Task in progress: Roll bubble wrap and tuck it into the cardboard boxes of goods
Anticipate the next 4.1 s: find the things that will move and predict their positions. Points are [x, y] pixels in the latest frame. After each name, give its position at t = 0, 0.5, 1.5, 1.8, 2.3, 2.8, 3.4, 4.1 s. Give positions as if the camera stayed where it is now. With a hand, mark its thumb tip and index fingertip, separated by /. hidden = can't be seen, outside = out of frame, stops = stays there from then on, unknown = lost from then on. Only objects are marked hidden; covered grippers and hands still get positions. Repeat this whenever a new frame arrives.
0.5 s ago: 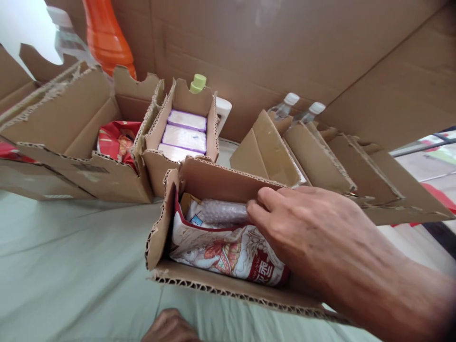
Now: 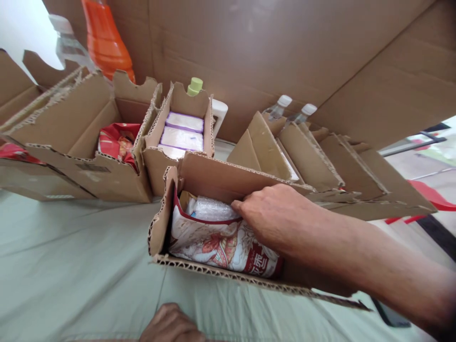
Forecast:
bubble wrap strip: [214, 209] [200, 260] stops
cardboard box with red-and-white pouch: [235, 233] [235, 233] outside [207, 320] [210, 334] outside [280, 270] [249, 198]
right hand: [253, 214]/[243, 220] [407, 247]/[382, 243] outside/[285, 328] outside/[267, 338] outside/[258, 321] outside [265, 328]/[276, 292] [250, 261]/[257, 230]

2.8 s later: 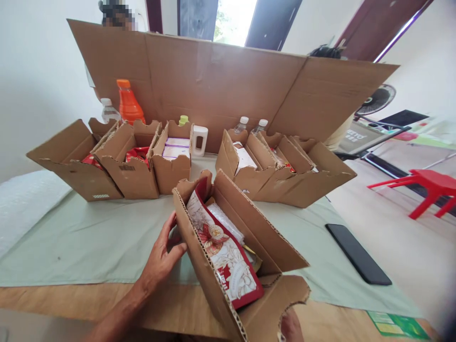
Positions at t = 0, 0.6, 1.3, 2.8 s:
cardboard box with red-and-white pouch: [234, 258] [235, 211] [216, 177] [206, 147]
left hand: [186, 236]/[179, 210] [198, 210]/[196, 191] [199, 204]/[194, 198] [171, 240]/[174, 223]
right hand: [250, 302]/[250, 283] [240, 261]/[248, 241] [227, 220]/[230, 201] [184, 181]/[182, 156]

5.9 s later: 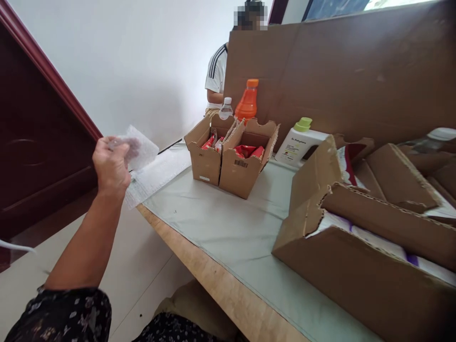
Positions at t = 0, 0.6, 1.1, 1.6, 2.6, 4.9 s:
cardboard box with purple-and-white packs: [370, 261] [370, 261] [370, 261] [370, 261] [381, 269] [378, 273]
bubble wrap strip: [137, 149] [206, 230] outside [326, 341] outside outside

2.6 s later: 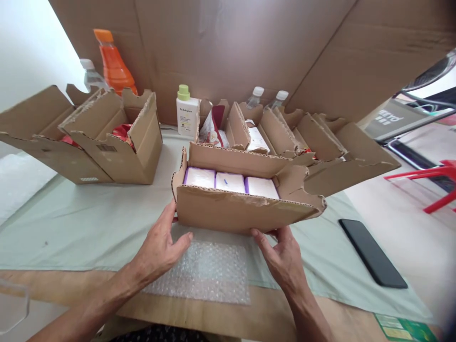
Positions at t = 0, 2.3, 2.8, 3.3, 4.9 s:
cardboard box with purple-and-white packs: [239, 193] [234, 198] [234, 198] [234, 198] [129, 219]
bubble wrap strip: [203, 272] [257, 150] [237, 180] [161, 132] [161, 132]
left hand: [188, 231]/[189, 203] [192, 138]/[205, 129] unknown
right hand: [254, 226]/[262, 226] [333, 140]/[329, 142] [285, 175]/[282, 181] [309, 174]/[309, 173] [185, 185]/[188, 158]

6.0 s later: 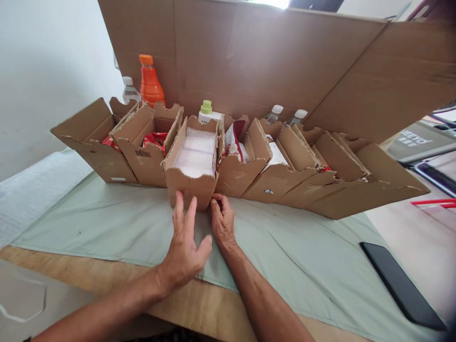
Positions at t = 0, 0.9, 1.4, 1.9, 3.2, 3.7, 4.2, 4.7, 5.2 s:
cardboard box with purple-and-white packs: [195, 163] [196, 138] stops
cardboard box with red snack bags: [150, 145] [150, 145] [147, 202] [212, 252] hidden [245, 194] stops
bubble wrap strip: hidden hidden hidden hidden outside [65, 288] [193, 335] [198, 317] [212, 270]
left hand: [203, 233]/[195, 197] [140, 225]/[142, 210] [84, 227]/[87, 206] [126, 276]/[147, 254] [50, 187]/[58, 189] [30, 283]/[43, 276] [188, 322]/[170, 337] [156, 278]/[149, 278] [187, 276]/[198, 265]
right hand: [213, 199]/[208, 196] [160, 163]/[156, 142] [198, 229]/[192, 229] [256, 301]/[256, 273] unknown

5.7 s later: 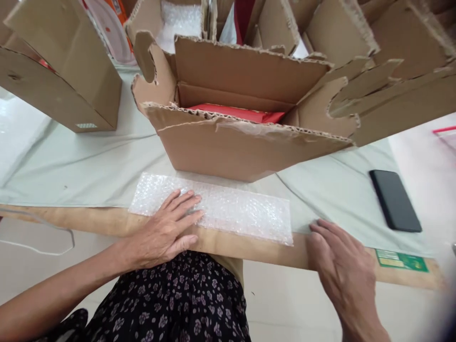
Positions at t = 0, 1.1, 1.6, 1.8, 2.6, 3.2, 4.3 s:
bubble wrap strip: [212, 208] [151, 197] [125, 172] [135, 169] [134, 170] [131, 180] [145, 192]
left hand: [193, 233]/[204, 214] [136, 121]/[130, 94] [97, 216]/[117, 177] [127, 199]/[108, 171] [133, 209]/[118, 185] [125, 206]/[131, 191] [132, 202]/[136, 189]
right hand: [314, 235]/[306, 223] [174, 236]/[164, 212] [159, 204]/[155, 186] [155, 198]/[168, 173] [158, 207]/[152, 204] [153, 215]/[141, 209] [157, 208]/[155, 189]

